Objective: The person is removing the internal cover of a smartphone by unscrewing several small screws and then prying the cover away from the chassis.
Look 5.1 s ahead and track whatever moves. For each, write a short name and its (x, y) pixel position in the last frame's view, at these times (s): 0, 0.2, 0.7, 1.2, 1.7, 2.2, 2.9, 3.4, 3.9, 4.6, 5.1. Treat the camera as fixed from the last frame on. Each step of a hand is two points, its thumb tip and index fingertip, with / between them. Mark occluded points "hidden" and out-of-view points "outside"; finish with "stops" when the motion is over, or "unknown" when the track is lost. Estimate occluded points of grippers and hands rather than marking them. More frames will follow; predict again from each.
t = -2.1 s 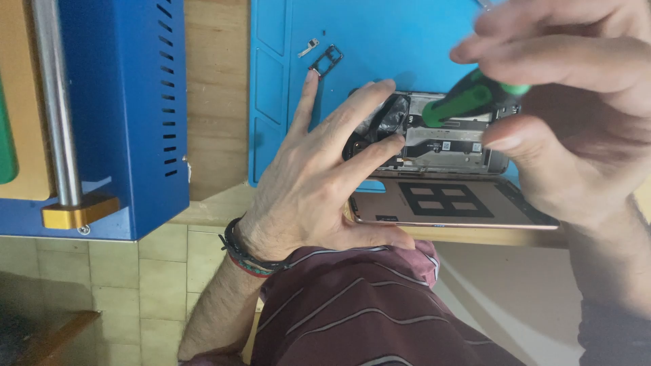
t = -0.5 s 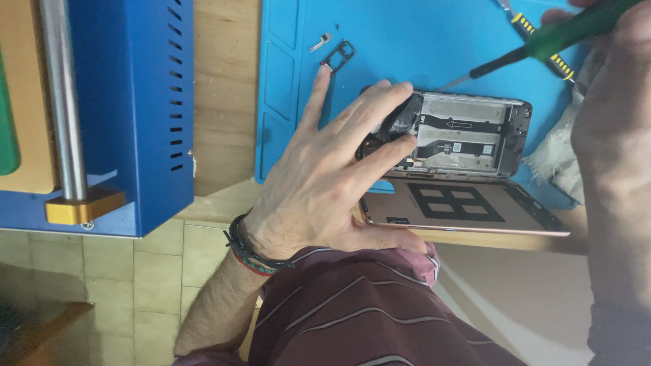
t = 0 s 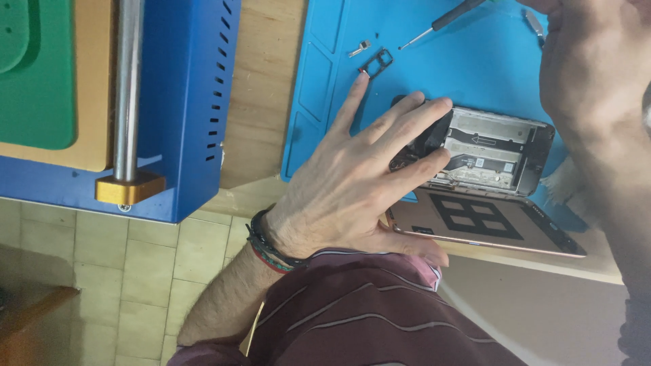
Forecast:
green and black screwdriver: (458, 12) (458, 13) (458, 14) (472, 50) (456, 8) (540, 29) (548, 71) (555, 66) (555, 75) (555, 90) (559, 72)
left hand: (450, 270)/(444, 159) (450, 270)/(446, 156) (450, 268)/(448, 155) (451, 267)/(442, 155) (449, 265)/(445, 157) (452, 268)/(447, 155) (470, 261)/(460, 148) (469, 264)/(452, 151) (470, 268)/(454, 149) (470, 270)/(449, 155) (469, 272)/(450, 154)

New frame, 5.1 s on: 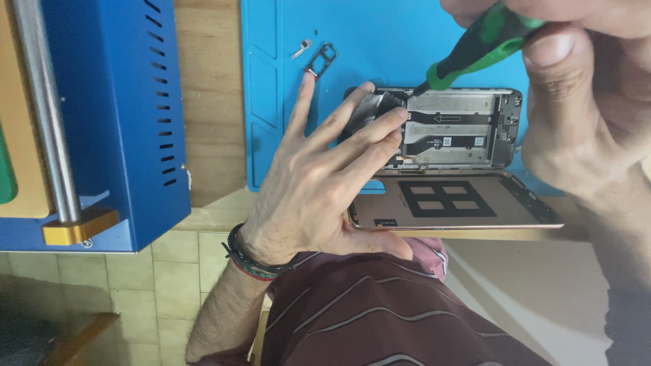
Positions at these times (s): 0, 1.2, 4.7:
right hand: (535, 68)/(544, 23) (505, 47)/outside (468, 74)/(495, 13)

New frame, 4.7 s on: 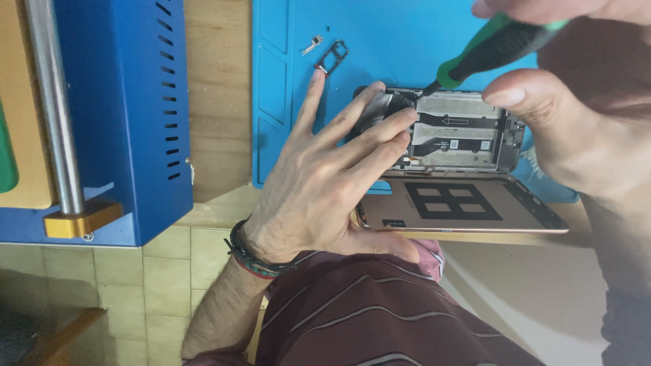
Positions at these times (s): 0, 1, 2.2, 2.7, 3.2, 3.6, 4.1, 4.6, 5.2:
green and black screwdriver: (488, 49) (496, 12) (415, 10) (388, 109) (422, 21) outside outside (479, 33) (460, 48)
tiny screw: hidden (429, 61) (341, 40) (342, 40) (342, 39) (338, 36) stops
left hand: (428, 267)/(406, 143) (428, 268)/(404, 148) (407, 280)/(402, 142) (402, 280)/(404, 138) (405, 280)/(402, 143) (404, 283)/(401, 146) (408, 282)/(414, 137) (421, 268)/(405, 98) (431, 263)/(410, 86)
right hand: (483, 78)/(513, 19) (580, 11)/(573, 10) (357, 39)/outside (337, 115)/(315, 63) (376, 56)/outside (390, 31)/outside outside/(395, 12) (422, 48)/(437, 19) (406, 59)/(423, 31)

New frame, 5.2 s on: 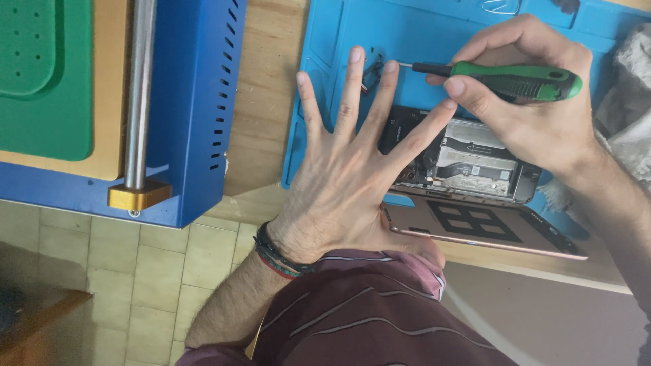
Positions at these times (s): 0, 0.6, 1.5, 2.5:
green and black screwdriver: (498, 79) (532, 75) (585, 66) (538, 87)
rose gold phone back cover: (480, 224) (480, 223) (497, 221) (505, 225)
left hand: (448, 276)/(450, 107) (451, 272)/(450, 101) (446, 278)/(459, 117) (457, 283)/(478, 138)
right hand: (446, 83)/(465, 59) (487, 74)/(508, 50) (530, 77)/(577, 51) (518, 81)/(537, 66)

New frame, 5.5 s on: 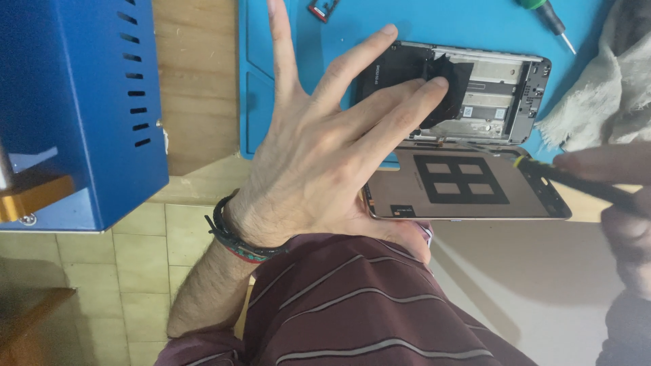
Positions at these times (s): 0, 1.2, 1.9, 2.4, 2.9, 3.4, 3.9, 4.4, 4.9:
yellow and black pry tool: (575, 181) (478, 188) (510, 157) (483, 180) (517, 178) (524, 149) (526, 143) (488, 172) (456, 199)
rose gold phone back cover: (464, 182) (456, 186) (459, 187) (453, 187) (454, 187) (454, 186) (454, 186) (452, 185) (448, 186)
right hand: (602, 196)/(560, 163) (506, 215)/(503, 210) (538, 185)/(527, 150) (552, 235)/(493, 204) (553, 186)/(529, 170) (555, 168)/(512, 142) (554, 158)/(518, 133) (527, 211)/(506, 187) (473, 235)/(454, 224)

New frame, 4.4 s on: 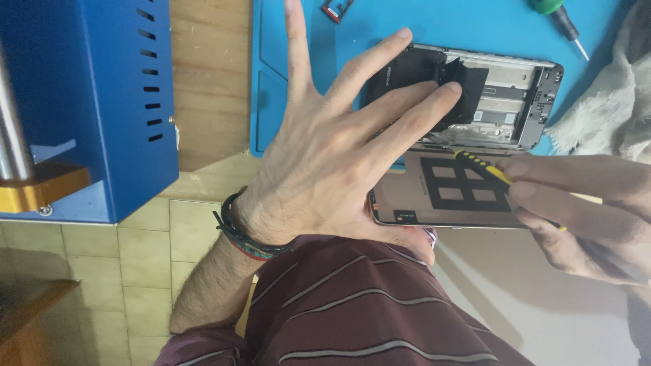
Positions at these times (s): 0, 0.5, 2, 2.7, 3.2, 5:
yellow and black pry tool: (498, 176) (466, 202) (543, 99) (552, 96) (551, 116) (632, 173)
left hand: (438, 271)/(458, 88) (437, 271)/(462, 86) (441, 272)/(462, 73) (442, 271)/(461, 74) (440, 271)/(462, 72) (427, 272)/(451, 75)
right hand: (538, 216)/(516, 192) (483, 238)/(463, 227) (585, 90)/(552, 76) (602, 86)/(566, 68) (586, 119)/(557, 97) (605, 236)/(564, 146)

